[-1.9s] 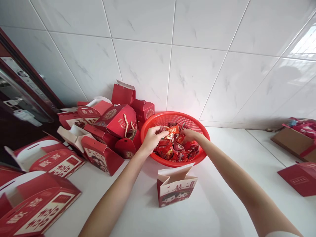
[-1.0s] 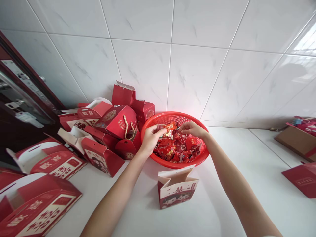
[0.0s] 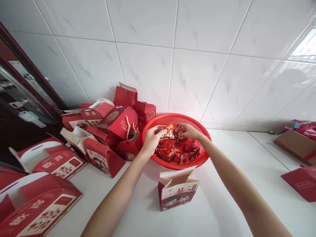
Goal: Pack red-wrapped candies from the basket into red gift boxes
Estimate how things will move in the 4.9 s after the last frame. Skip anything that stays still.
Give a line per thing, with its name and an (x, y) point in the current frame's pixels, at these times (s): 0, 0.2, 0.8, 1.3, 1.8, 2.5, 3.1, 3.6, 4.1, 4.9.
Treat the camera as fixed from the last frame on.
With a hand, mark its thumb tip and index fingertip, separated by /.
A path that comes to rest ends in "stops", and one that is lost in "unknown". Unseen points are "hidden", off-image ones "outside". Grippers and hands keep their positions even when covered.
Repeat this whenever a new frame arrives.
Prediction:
dark red candy packet with white round label: (180, 132) (182, 127) (182, 121) (175, 125) (170, 120) (170, 120) (169, 120) (169, 119) (169, 119) (174, 121)
left hand: (171, 129)/(166, 130) (171, 129)/(166, 130) (173, 133)/(168, 134) (175, 135)/(171, 131) (169, 130)/(166, 131) (170, 130)/(166, 130) (170, 129)/(166, 128) (169, 129)/(166, 128) (170, 129)/(166, 128) (174, 131)/(171, 130)
right hand: (180, 137)/(177, 131) (181, 129)/(179, 122) (183, 123)/(189, 122) (177, 125)/(182, 127) (186, 122)/(184, 121) (179, 141)/(179, 137) (182, 139)/(179, 139) (182, 139)/(179, 140) (181, 136)/(178, 137) (173, 128)/(174, 124)

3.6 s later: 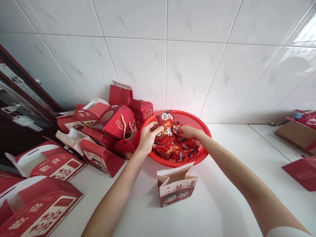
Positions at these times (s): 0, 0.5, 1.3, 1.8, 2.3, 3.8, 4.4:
gift box with cartoon wedding couple: (176, 187) (176, 187) (176, 187) (176, 187) (178, 189) (175, 209) (172, 200)
orange-red candy packet with gold lettering: (167, 126) (167, 126) (171, 129) (189, 130) (198, 162) hidden hidden
dark red candy packet with white round label: (165, 117) (165, 116) (170, 118) (194, 118) (206, 154) hidden hidden
left hand: (165, 127)/(162, 126) (167, 127)/(162, 126) (170, 129)/(167, 127) (170, 151)/(169, 155) (172, 172)/(176, 185) (169, 216)/(171, 197) (166, 209)/(167, 192)
right hand: (181, 136)/(178, 137) (180, 132)/(177, 134) (169, 126)/(170, 122) (196, 125)/(199, 118) (207, 164)/(203, 152) (187, 203)/(182, 212) (175, 201)/(168, 203)

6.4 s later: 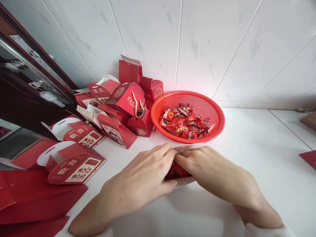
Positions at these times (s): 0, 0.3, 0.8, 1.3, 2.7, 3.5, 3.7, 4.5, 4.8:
gift box with cartoon wedding couple: (180, 171) (185, 172) (190, 175) (194, 182) (189, 162) stops
red candy packet with black label: hidden hidden hidden (193, 123) (195, 121) (186, 127) (184, 128) (182, 124) (186, 120)
left hand: (184, 174)/(179, 164) (177, 179)/(178, 164) (178, 186)/(185, 163) (179, 191)/(189, 168) (186, 134)/(184, 133) (181, 126)/(182, 127) (184, 129)/(185, 124) (177, 121)/(181, 132) (180, 121)/(176, 136)
right hand: (184, 166)/(182, 176) (202, 159)/(188, 164) (197, 128)/(189, 126) (196, 130)/(192, 128) (193, 127)/(189, 115) (189, 138)/(189, 122) (185, 141)/(190, 127) (188, 125)/(193, 134) (196, 112)/(204, 124)

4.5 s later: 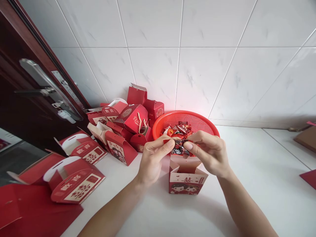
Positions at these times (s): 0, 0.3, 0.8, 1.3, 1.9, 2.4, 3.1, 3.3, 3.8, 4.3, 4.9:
gift box with cartoon wedding couple: (187, 178) (187, 178) (187, 178) (187, 178) (189, 189) (184, 187) (182, 174) (182, 175) (178, 174) (178, 161) (180, 169)
red candy packet with black label: (180, 143) (183, 139) (183, 141) (198, 147) (188, 181) hidden hidden hidden hidden hidden hidden
left hand: (176, 140)/(179, 149) (178, 140)/(175, 153) (177, 143)/(165, 156) (184, 159)/(186, 164) (184, 196)/(191, 172) (184, 198)/(188, 171) (180, 180)/(182, 159) (179, 169)/(181, 156) (173, 158)/(180, 153) (164, 133)/(164, 121) (165, 140)/(168, 131)
right hand: (184, 144)/(189, 151) (190, 134)/(198, 143) (190, 139)/(192, 137) (203, 147)/(199, 142) (196, 177)/(199, 189) (185, 185)/(184, 193) (195, 171)/(189, 175) (206, 171)/(199, 169) (193, 167)/(190, 157) (189, 135)/(195, 135) (192, 136)/(187, 131)

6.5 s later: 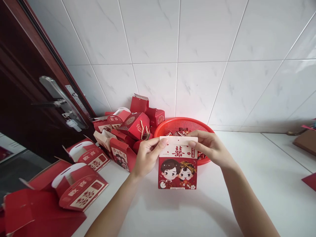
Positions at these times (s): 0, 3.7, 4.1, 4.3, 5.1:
gift box with cartoon wedding couple: (178, 163) (294, 175) stops
plain red gift box: hidden (111, 231) (178, 190) stops
left hand: (169, 139)/(164, 153) (119, 204)/(122, 187) (181, 159)/(178, 166) (175, 159)/(175, 161) (174, 167)/(176, 155)
right hand: (189, 143)/(186, 145) (231, 179)/(226, 175) (208, 188)/(200, 180) (195, 180)/(186, 176) (180, 185)/(175, 175)

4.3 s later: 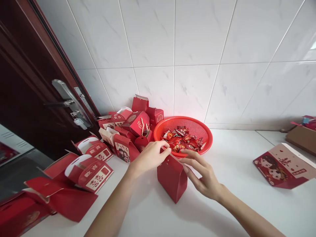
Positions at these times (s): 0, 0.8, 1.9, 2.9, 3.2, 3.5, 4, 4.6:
plain red gift box: (172, 178) (174, 178) (176, 173) (179, 175) stops
red candy with gold round pattern: hidden hidden hidden (185, 136) (187, 131) stops
left hand: (171, 150)/(171, 152) (170, 157)/(172, 148) (163, 159)/(168, 162) (168, 137)/(171, 137) (167, 150)/(173, 142) (168, 151)/(172, 145) (175, 135)/(175, 137) (175, 137)/(168, 140)
right hand: (187, 166)/(179, 162) (175, 172)/(170, 164) (185, 164)/(183, 168) (189, 136)/(188, 137) (192, 131)/(194, 131) (192, 129)/(193, 129) stops

